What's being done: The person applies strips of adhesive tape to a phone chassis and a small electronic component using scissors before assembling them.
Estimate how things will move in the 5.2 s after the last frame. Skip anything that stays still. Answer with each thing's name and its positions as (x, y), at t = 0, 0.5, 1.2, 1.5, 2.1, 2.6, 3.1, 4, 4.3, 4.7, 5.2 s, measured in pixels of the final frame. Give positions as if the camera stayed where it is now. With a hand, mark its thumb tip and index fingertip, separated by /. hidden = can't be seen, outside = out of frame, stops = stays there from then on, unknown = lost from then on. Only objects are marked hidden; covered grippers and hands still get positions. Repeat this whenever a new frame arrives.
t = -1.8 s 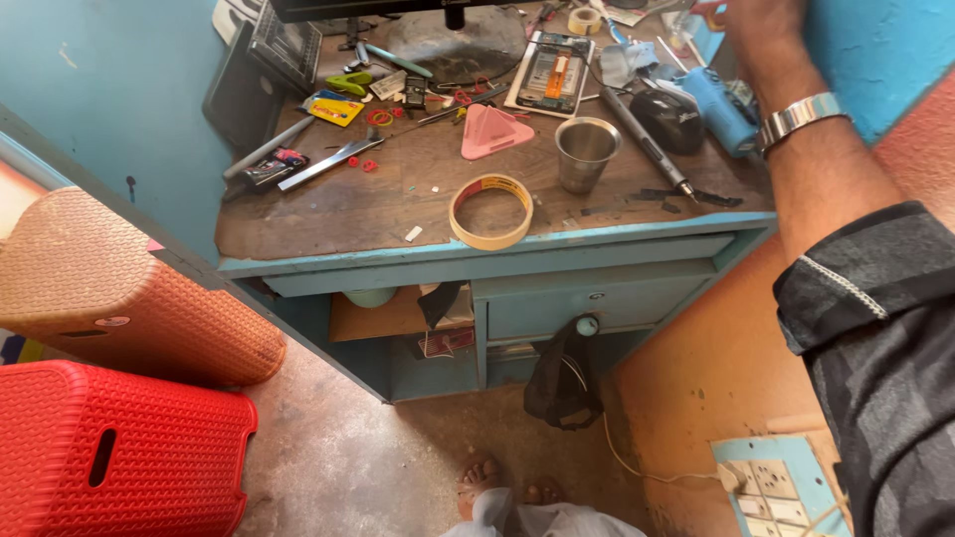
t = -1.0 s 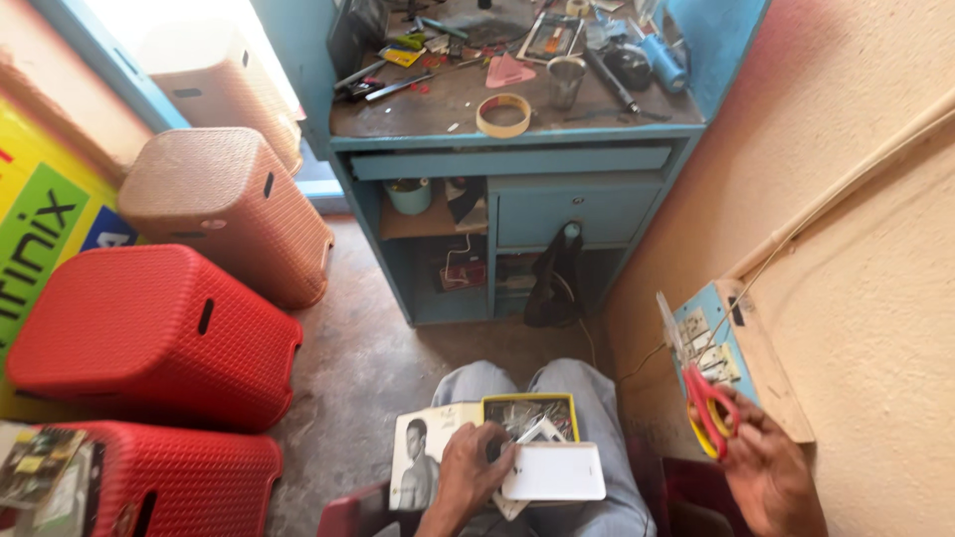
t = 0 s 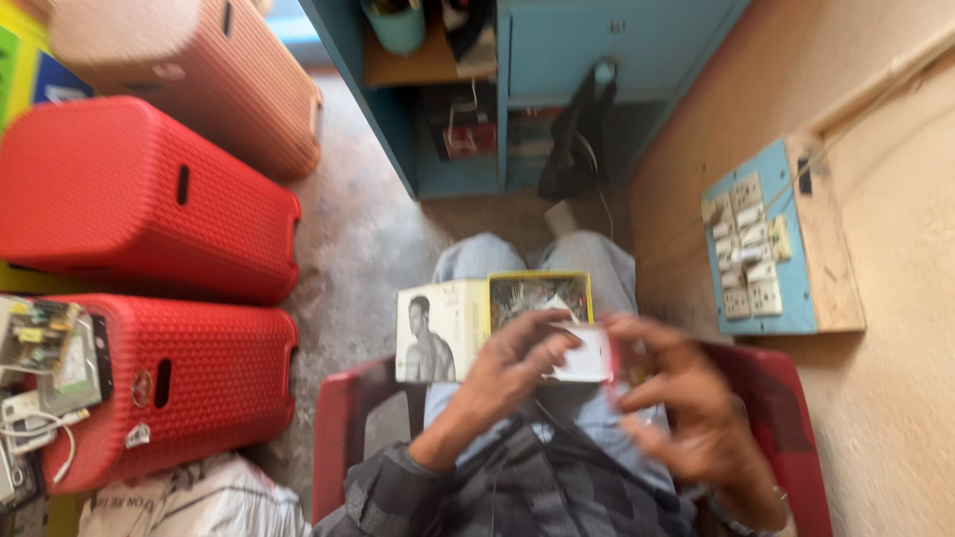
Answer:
red-handled scissors: (615, 358) (552, 252) (690, 250) (712, 274) (678, 237) (655, 299) (640, 286) (632, 315) (641, 308) (639, 302) (631, 301)
roll of cream adhesive tape: outside outside outside outside (596, 267) (584, 361) (547, 358) (546, 377) stops
left hand: (557, 340)/(564, 321) (551, 268)/(573, 265) outside outside (567, 291)/(582, 253) (559, 383)/(557, 348) (521, 355)/(531, 324) (530, 371)/(534, 352) (523, 373)/(520, 358) (529, 378)/(518, 363) (530, 378)/(521, 362)
right hand: (629, 419)/(625, 407) (559, 358)/(558, 345) (672, 310)/(669, 262) (683, 334)/(688, 281) (626, 274)/(661, 228) (608, 327)/(638, 285) (593, 345)/(610, 284) (585, 357)/(606, 301) (593, 355)/(613, 303) (590, 350)/(608, 299) (586, 349)/(603, 299)

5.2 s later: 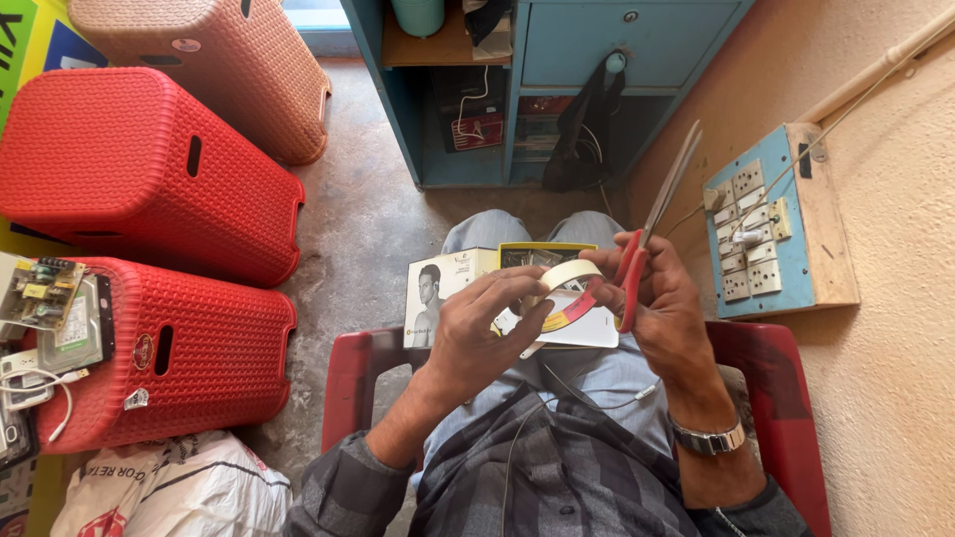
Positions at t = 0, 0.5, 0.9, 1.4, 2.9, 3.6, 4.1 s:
red-handled scissors: (643, 243) (627, 253) (633, 248) (625, 256) (625, 283) (606, 290) (602, 286)
roll of cream adhesive tape: (566, 294) (559, 304) (554, 301) (558, 303) (560, 327) (552, 340) (554, 343)
left hand: (547, 307)/(541, 286) (551, 316)/(542, 290) (557, 322)/(535, 290) (555, 327)/(543, 290) (550, 346)/(550, 321) (549, 347)/(549, 334) (551, 351)/(544, 339)
right hand: (599, 288)/(617, 243) (595, 294)/(613, 246) (589, 291)/(605, 246) (594, 299)/(606, 249) (587, 328)/(591, 275) (581, 326)/(580, 271) (581, 326)/(578, 272)

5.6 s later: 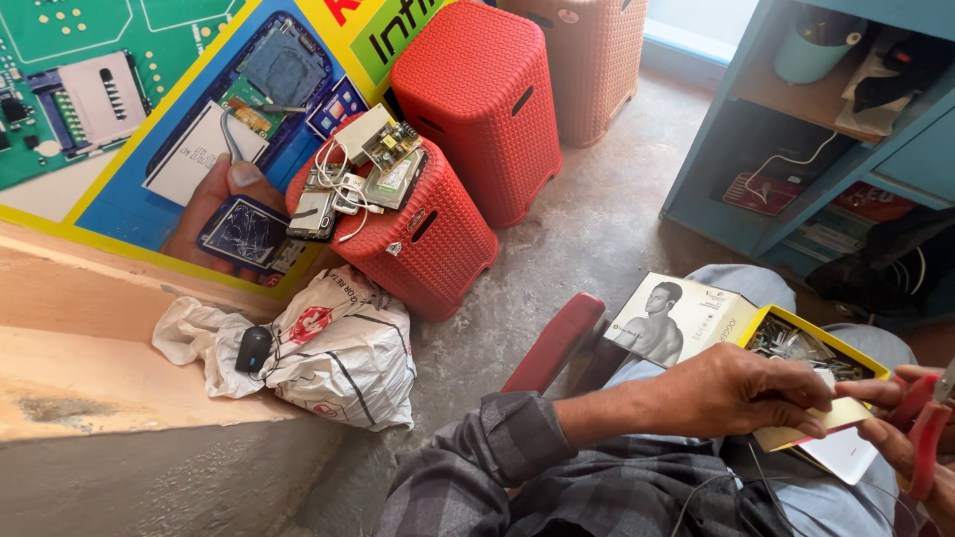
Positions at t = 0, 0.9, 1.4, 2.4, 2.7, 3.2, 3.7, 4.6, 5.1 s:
red-handled scissors: (934, 410) (937, 438) (913, 432) (932, 418) (914, 412) (896, 519) outside outside outside
roll of cream adhesive tape: (813, 424) (836, 452) (833, 463) (824, 458) (810, 468) (758, 511) (763, 527) outside outside
left hand: (811, 431)/(822, 406) (814, 436)/(830, 427) (821, 431)/(812, 422) (845, 454)/(861, 421) (843, 450)/(848, 433) (772, 477)/(769, 461) (769, 494)/(770, 476) outside/(785, 499) outside/(775, 498)
right hand: (868, 424)/(902, 377) (888, 459)/(912, 404) (869, 458)/(889, 404) (873, 455)/(885, 401) (860, 454)/(868, 401) outside/(863, 493) outside outside outside

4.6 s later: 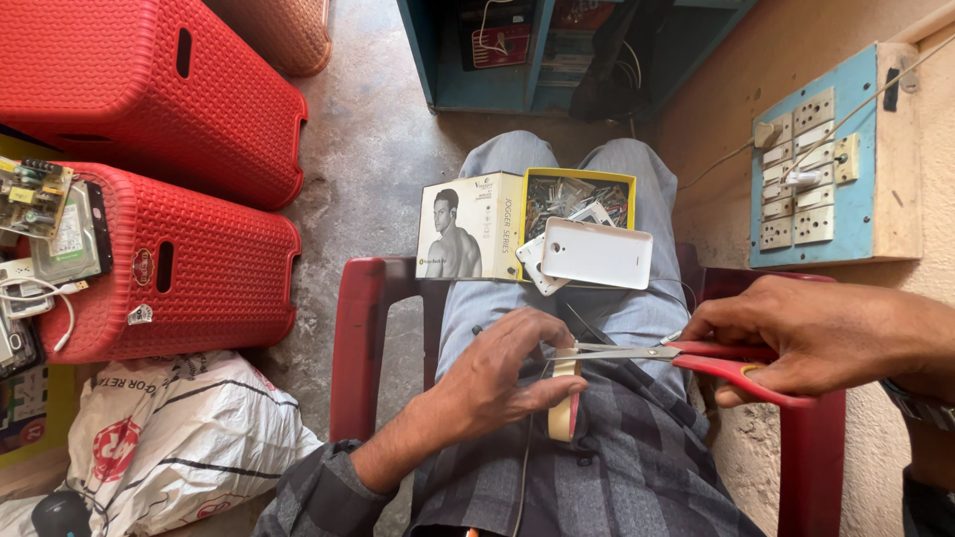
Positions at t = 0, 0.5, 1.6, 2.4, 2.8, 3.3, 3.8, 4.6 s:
red-handled scissors: (675, 354) (664, 351) (652, 348) (649, 349) (653, 350) (650, 353) (646, 356) (644, 358)
roll of cream adhesive tape: (564, 392) (558, 396) (554, 399) (552, 402) (552, 403) (550, 409) (545, 414) (545, 422)
left hand: (579, 393)/(564, 343) (579, 391)/(559, 345) (579, 389)/(558, 345) (578, 389)/(556, 348) (578, 388)/(562, 342) (562, 353)/(554, 343) (561, 357)/(552, 349) (561, 361)/(556, 350)
right hand: (713, 410)/(686, 353) (702, 408)/(675, 352) (688, 405)/(662, 354) (688, 396)/(660, 356) (691, 399)/(660, 351) (686, 400)/(652, 354) (686, 409)/(651, 357) (682, 413)/(653, 365)

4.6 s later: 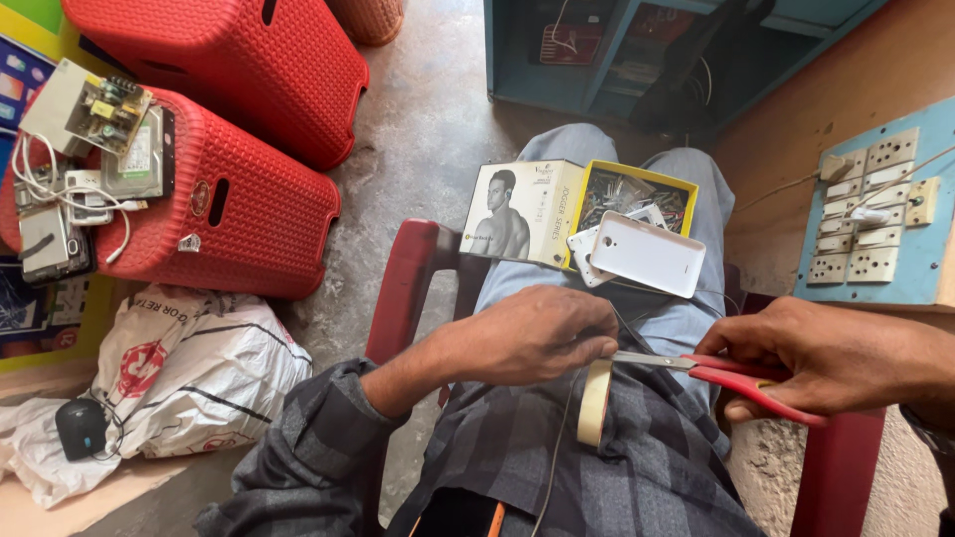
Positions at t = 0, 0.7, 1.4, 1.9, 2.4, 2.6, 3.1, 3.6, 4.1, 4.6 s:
red-handled scissors: (692, 365) (689, 365) (703, 340) (757, 271) outside outside outside outside hidden hidden
roll of cream adhesive tape: (595, 403) (593, 404) (592, 393) (590, 370) (580, 254) outside outside outside hidden hidden
small strip of tape: hidden hidden (603, 295) (592, 267) outside outside (523, 39) (561, 172) (590, 274) (609, 299)
white phone back cover: (648, 254) (648, 254) (648, 254) (648, 254) (648, 254) (648, 254) (648, 254) (648, 254) (637, 273) (643, 272)
left hand: (613, 351)/(606, 341) (614, 344)/(606, 337) (588, 316)/(597, 297) (587, 324)/(596, 266) (557, 224)/(549, 170) outside outside outside (581, 313)/(587, 274) (597, 336)/(606, 302)
right hand: (724, 425)/(696, 377) (717, 419)/(684, 372) (756, 393)/(706, 320) (789, 333)/(751, 251) (868, 73)/(876, 34) outside outside outside (670, 278)/(665, 269) (654, 311)/(650, 297)

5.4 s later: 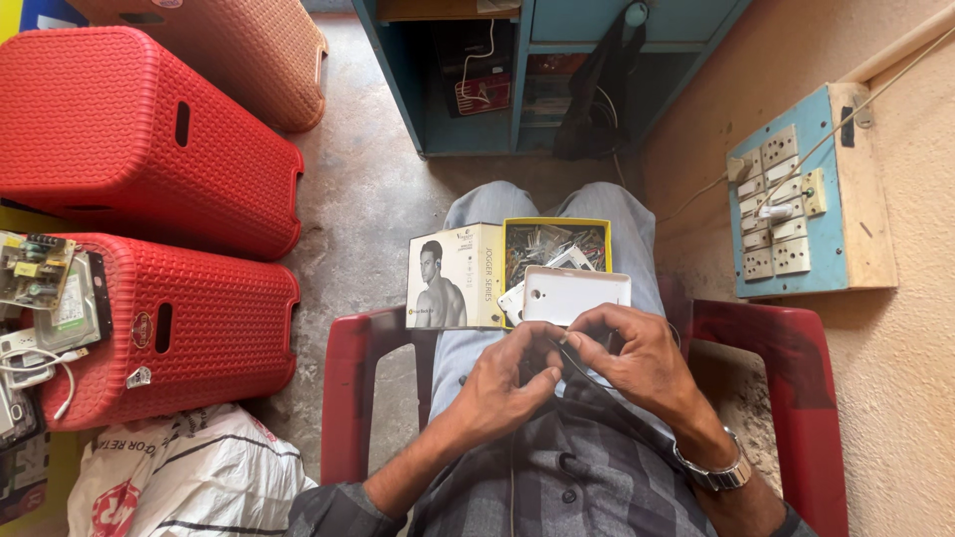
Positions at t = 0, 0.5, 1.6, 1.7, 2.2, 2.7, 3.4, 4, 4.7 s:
small strip of tape: (563, 340) (551, 312) (559, 274) (558, 275) (556, 276) hidden hidden hidden hidden
white phone back cover: (576, 295) (576, 295) (568, 302) (569, 303) (568, 303) (562, 304) (552, 291) (558, 287) (562, 295)
left hand: (554, 373)/(558, 339) (534, 325)/(525, 297) (544, 273)/(533, 267) (544, 274)/(534, 270) (544, 274)/(534, 273) (544, 282)/(529, 276) (527, 265)/(517, 264) (528, 262)/(520, 263) (532, 269)/(524, 271)
right hand: (574, 340)/(575, 335) (578, 316)/(577, 312) (569, 285)/(570, 283) (571, 286)/(571, 284) (568, 283)/(572, 270) (565, 285)/(572, 276) stops

